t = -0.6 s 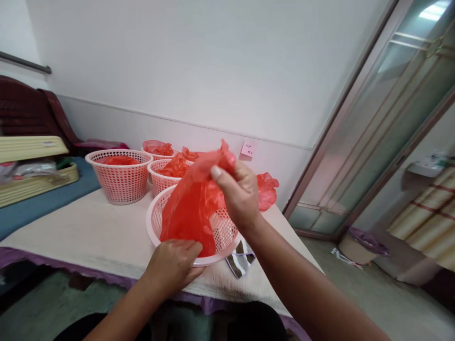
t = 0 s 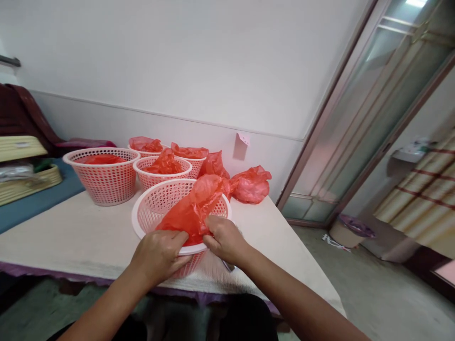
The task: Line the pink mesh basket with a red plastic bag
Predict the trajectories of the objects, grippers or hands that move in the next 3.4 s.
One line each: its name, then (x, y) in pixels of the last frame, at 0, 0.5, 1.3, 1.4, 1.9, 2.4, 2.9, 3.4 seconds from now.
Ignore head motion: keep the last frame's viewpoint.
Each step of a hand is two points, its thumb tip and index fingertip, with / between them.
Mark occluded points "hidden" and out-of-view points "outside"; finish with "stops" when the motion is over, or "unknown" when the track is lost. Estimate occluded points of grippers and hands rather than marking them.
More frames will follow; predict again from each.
pink mesh basket: (181, 225) (181, 226) (181, 218) (180, 216) (178, 218) (190, 219) (183, 222) (188, 221)
red plastic bag: (193, 210) (193, 214) (187, 210) (186, 208) (184, 209) (197, 218) (197, 218) (199, 209)
left hand: (189, 249)/(181, 247) (180, 247)/(182, 242) (188, 235)/(187, 245) (188, 234)/(186, 244) (186, 235)/(185, 246) (193, 247)/(194, 257) (178, 246)/(181, 250) (182, 237)/(181, 243)
right hand: (208, 234)/(208, 238) (201, 242)/(201, 242) (204, 233)/(203, 240) (203, 231)/(202, 238) (203, 233)/(202, 239) (214, 250)/(211, 252) (200, 255)/(200, 252) (199, 245)/(204, 244)

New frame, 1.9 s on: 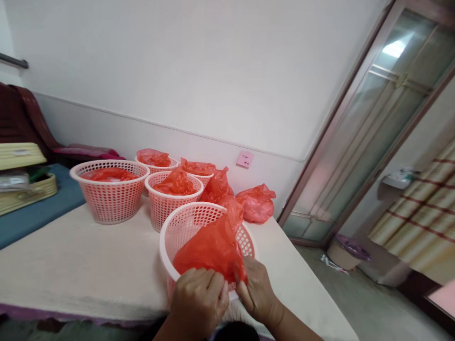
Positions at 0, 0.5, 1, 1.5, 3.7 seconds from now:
pink mesh basket: (207, 254) (221, 257) (213, 260) (220, 260) (218, 258)
red plastic bag: (213, 244) (228, 255) (227, 253) (231, 244) (217, 238)
left hand: (220, 278)/(219, 291) (231, 295)/(232, 307) (213, 293)/(216, 298) (217, 281)/(215, 288) (223, 274)/(216, 275)
right hand: (237, 274)/(234, 280) (249, 296)/(245, 297) (233, 301)/(233, 296) (236, 292)/(240, 290) (241, 259)/(244, 266)

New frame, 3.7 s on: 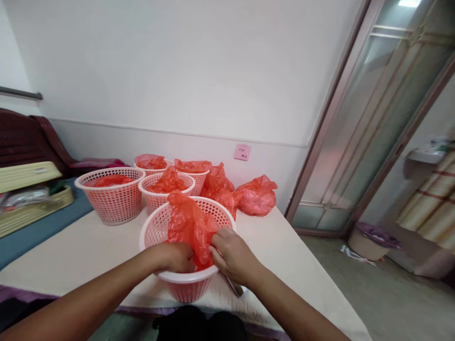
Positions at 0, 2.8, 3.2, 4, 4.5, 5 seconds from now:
pink mesh basket: (188, 246) (180, 267) (179, 265) (177, 270) (185, 269) (197, 249)
red plastic bag: (191, 229) (177, 263) (180, 263) (176, 275) (183, 267) (192, 249)
left hand: (197, 261)/(190, 262) (198, 240)/(194, 245) (203, 227)/(211, 222) unknown
right hand: (211, 247)/(214, 253) (192, 310)/(200, 312) (192, 304)/(200, 306) (194, 310)/(203, 309) (203, 306)/(210, 307) (219, 269)/(218, 276)

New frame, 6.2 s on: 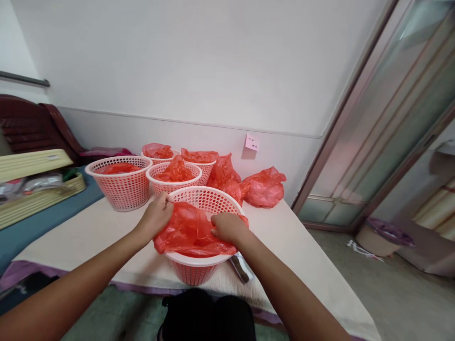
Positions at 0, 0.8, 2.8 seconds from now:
pink mesh basket: (199, 233) (198, 237) (196, 251)
red plastic bag: (193, 232) (196, 244) (197, 238)
left hand: (170, 205)/(171, 205) (187, 214)/(178, 226) (179, 197)/(175, 208)
right hand: (213, 229)/(215, 228) (227, 208)/(225, 210) (200, 222)/(203, 218)

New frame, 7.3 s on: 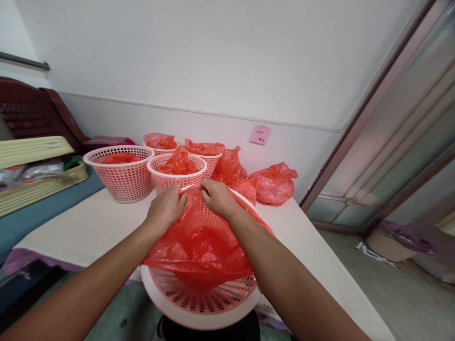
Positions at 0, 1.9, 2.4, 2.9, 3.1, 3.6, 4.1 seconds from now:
pink mesh basket: (204, 258) (203, 254) (202, 255) (211, 249) (202, 250) (199, 254) (199, 259)
right hand: (204, 191)/(199, 193) (207, 188)/(203, 184) (206, 189)/(203, 185) (214, 189)/(208, 185) (204, 189)/(200, 187) (222, 183)/(220, 179) (225, 202)/(224, 205)

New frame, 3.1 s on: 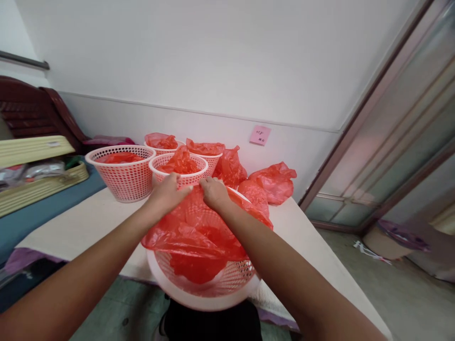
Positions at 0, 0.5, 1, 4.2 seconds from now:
pink mesh basket: (205, 248) (203, 252) (202, 257) (187, 243)
red plastic bag: (199, 235) (204, 233) (203, 237) (190, 240)
left hand: (187, 187)/(180, 184) (176, 195)/(180, 195) (173, 198)/(178, 197) (160, 203)/(159, 200)
right hand: (206, 188)/(202, 187) (224, 182)/(222, 179) (228, 200)/(226, 204) (246, 223)/(244, 214)

